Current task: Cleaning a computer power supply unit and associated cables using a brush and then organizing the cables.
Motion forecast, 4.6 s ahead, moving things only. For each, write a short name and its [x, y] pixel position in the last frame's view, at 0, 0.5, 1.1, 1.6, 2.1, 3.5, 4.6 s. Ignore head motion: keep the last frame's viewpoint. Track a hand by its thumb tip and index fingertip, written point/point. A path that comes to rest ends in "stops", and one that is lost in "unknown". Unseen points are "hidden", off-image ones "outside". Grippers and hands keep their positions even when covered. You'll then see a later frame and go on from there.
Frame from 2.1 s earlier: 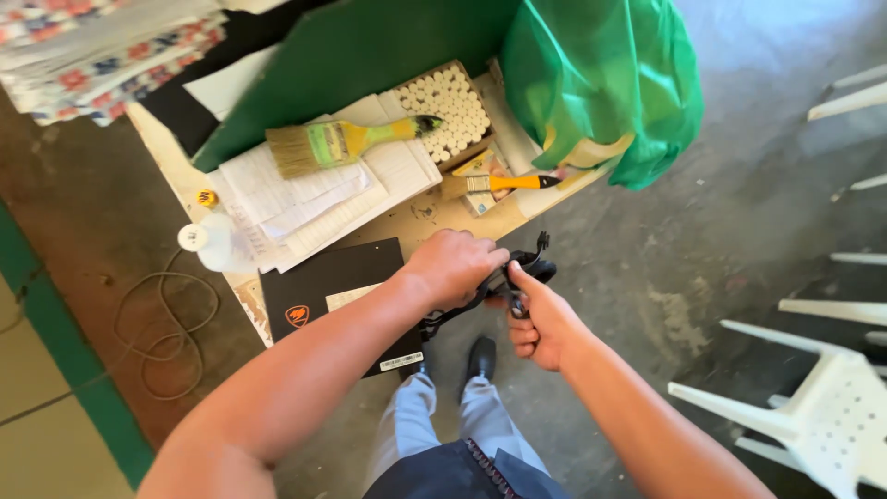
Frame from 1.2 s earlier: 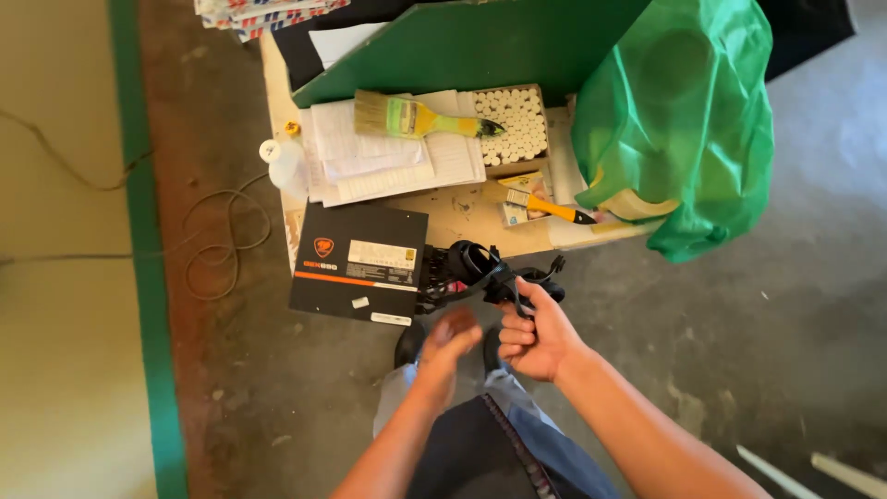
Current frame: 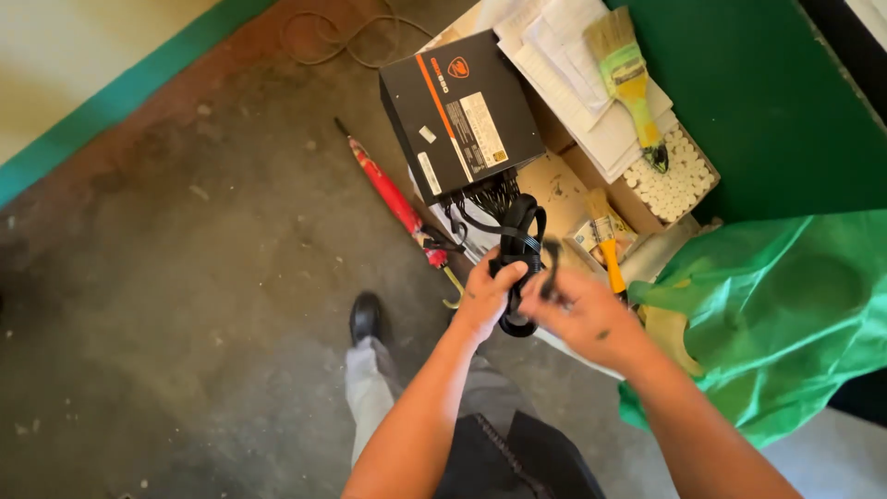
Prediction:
black power supply cable bundle: [518, 258] [525, 264] [528, 262] [526, 263] [526, 262] [525, 269] [538, 262]
left hand: [521, 267]/[523, 254] [520, 256]/[531, 249] [523, 256]/[535, 259] [530, 269]/[520, 239] [539, 276]/[523, 240] [520, 267]/[522, 239] [515, 248]/[520, 250]
right hand: [524, 318]/[532, 310] [594, 246]/[623, 229] [599, 251]/[593, 239] [566, 216]/[558, 204] [537, 221]/[534, 202] [520, 256]/[524, 233] [574, 280]/[553, 232]

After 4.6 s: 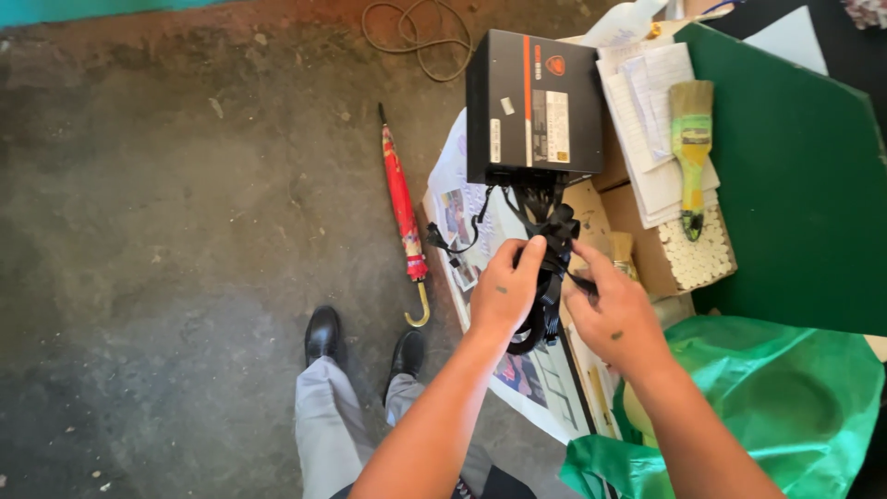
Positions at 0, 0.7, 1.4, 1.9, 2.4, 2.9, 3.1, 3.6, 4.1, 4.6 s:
left hand: [533, 239]/[530, 252] [536, 242]/[528, 244] [528, 243]/[532, 227] [546, 253]/[540, 224] [556, 236]/[534, 229] [557, 229]/[531, 236] [560, 236]/[527, 240] [560, 244]/[537, 232] [547, 264]/[534, 234] [566, 250]/[541, 234]
right hand: [579, 292]/[577, 236] [565, 233]/[581, 227] [557, 244]/[564, 223] [559, 235]/[567, 225] [567, 275]/[587, 224] [567, 296]/[567, 283] [573, 292]/[571, 282] [583, 248]/[580, 240] [572, 239]/[580, 253] [572, 251]/[570, 237]

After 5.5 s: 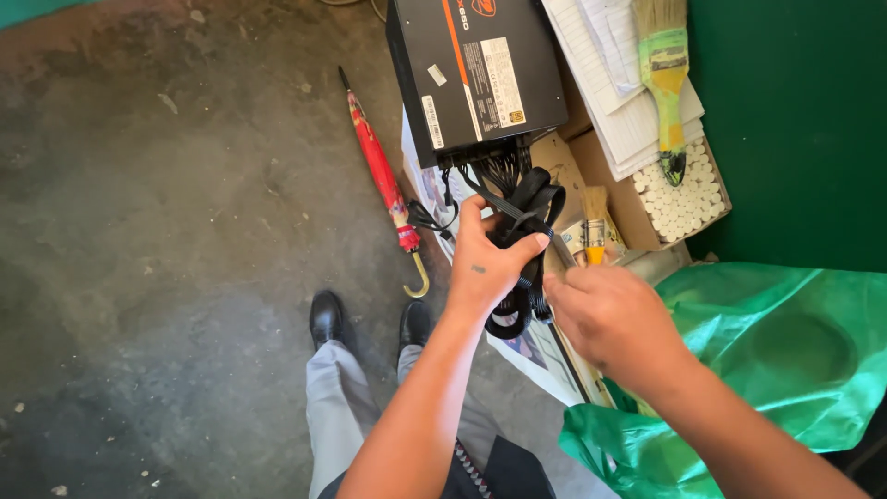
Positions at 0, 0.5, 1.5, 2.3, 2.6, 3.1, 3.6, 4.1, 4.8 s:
black power supply cable bundle: [524, 241] [522, 234] [521, 239] [520, 240] [523, 238] [522, 238] [517, 239] [506, 236] [503, 234]
left hand: [542, 238]/[500, 202] [534, 232]/[503, 196] [528, 207]/[510, 178] [529, 201]/[518, 181] [528, 199]/[515, 184] [526, 195]/[513, 184] [509, 208]/[501, 203] [526, 270]/[483, 213] [520, 278]/[475, 215]
right hand: [554, 308]/[550, 292] [543, 290]/[555, 300] [545, 314]/[548, 281] [575, 261]/[574, 244] [535, 240]/[548, 200] [535, 246]/[539, 220] [526, 304]/[543, 270] [515, 307]/[518, 280] [513, 363]/[548, 321]

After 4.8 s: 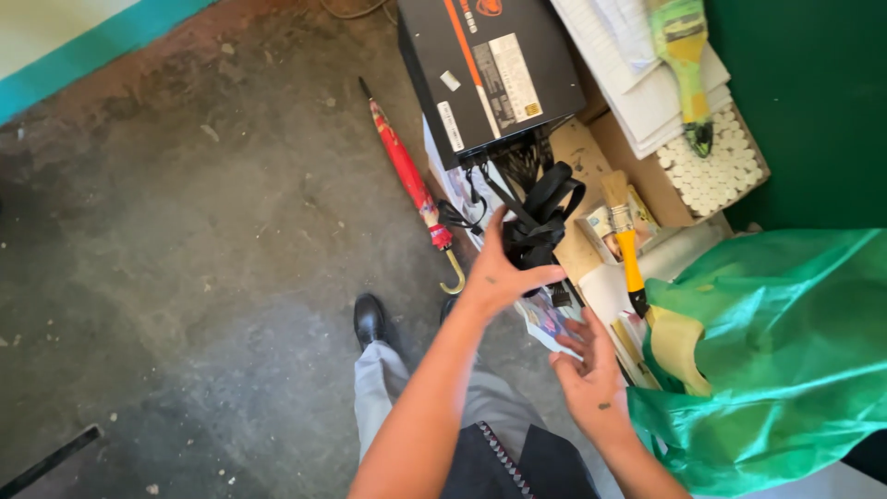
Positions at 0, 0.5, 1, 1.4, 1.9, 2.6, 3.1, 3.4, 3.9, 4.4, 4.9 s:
black power supply cable bundle: [536, 227] [535, 231] [529, 230] [532, 225] [537, 236] [531, 249] [549, 241] [552, 249] [559, 246] [585, 243] [591, 237]
left hand: [557, 271]/[506, 211] [482, 217]/[474, 204] [475, 279]/[473, 275] [495, 254]/[519, 199] [498, 233]/[501, 228] [538, 206]/[556, 233] [545, 232]/[560, 218] [542, 246]/[576, 220] [537, 248]/[566, 218] [538, 246]/[567, 218] [538, 248]/[573, 222]
right hand: [557, 355]/[590, 311] [514, 372]/[515, 347] [471, 319]/[481, 282] [555, 301]/[552, 291] [578, 276]/[579, 266] [506, 282]/[523, 276] [454, 288]/[454, 278] [457, 298]/[454, 293] [433, 294]/[429, 274] [481, 336]/[484, 307] [517, 330]/[529, 293]

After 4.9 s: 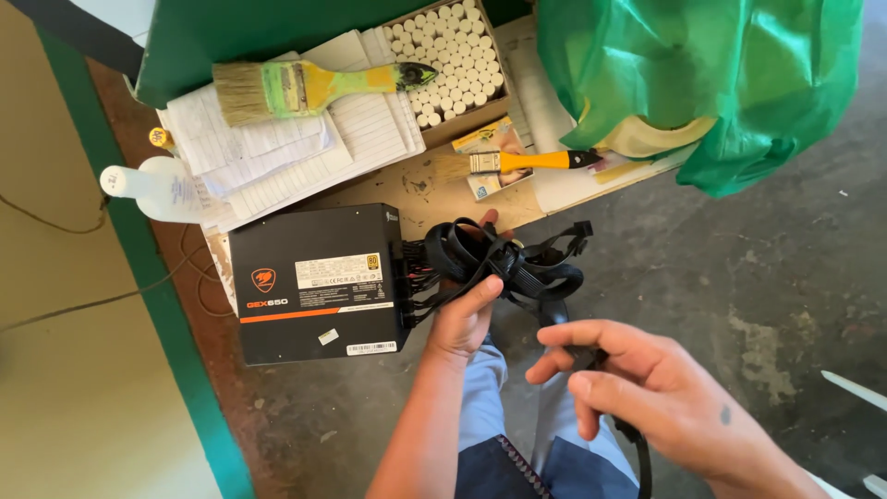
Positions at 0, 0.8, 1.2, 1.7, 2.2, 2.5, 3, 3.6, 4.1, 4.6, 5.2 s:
black power supply cable bundle: [500, 261] [501, 268] [506, 277] [507, 310] [507, 315] [506, 313] [508, 279] [510, 273] [508, 272] [511, 278] [509, 282]
left hand: [498, 284]/[480, 223] [528, 304]/[487, 236] [528, 307]/[493, 242] [520, 342]/[497, 270] [513, 348]/[494, 270] [514, 346]/[495, 270] [514, 313]/[503, 255] [512, 302]/[490, 238] [512, 302]/[488, 240] [500, 308]/[498, 242] [497, 306]/[495, 237]
right hand: [580, 379]/[543, 332] [660, 211]/[583, 191] [675, 165]/[577, 188] [632, 294]/[628, 286] [571, 303]/[571, 268] [551, 282]/[550, 251] [517, 312]/[510, 293] [506, 372]/[485, 360] [571, 371]/[542, 366] [554, 238]/[549, 231] [623, 225]/[629, 217]

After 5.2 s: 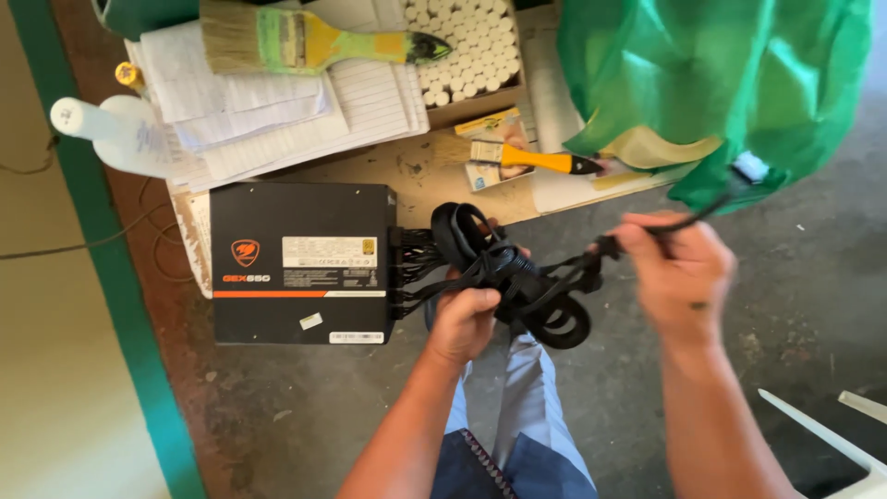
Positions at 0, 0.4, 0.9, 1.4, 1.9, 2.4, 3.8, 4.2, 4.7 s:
black power supply cable bundle: [504, 274] [504, 280] [507, 269] [503, 259] stops
left hand: [490, 297]/[494, 226] [483, 302]/[501, 227] [510, 304]/[492, 230] [514, 277]/[495, 239] [514, 265]/[502, 239] [515, 265]/[510, 244] [518, 289]/[518, 266] [509, 286]/[517, 269] [516, 282]/[521, 263]
right hand: [629, 229]/[635, 222] [572, 234]/[569, 235] [508, 275]/[487, 271] [480, 311]/[455, 323] [537, 361]/[527, 341] [564, 333]/[544, 315] [532, 306]/[510, 286] [554, 301]/[512, 289] [553, 301]/[518, 288]

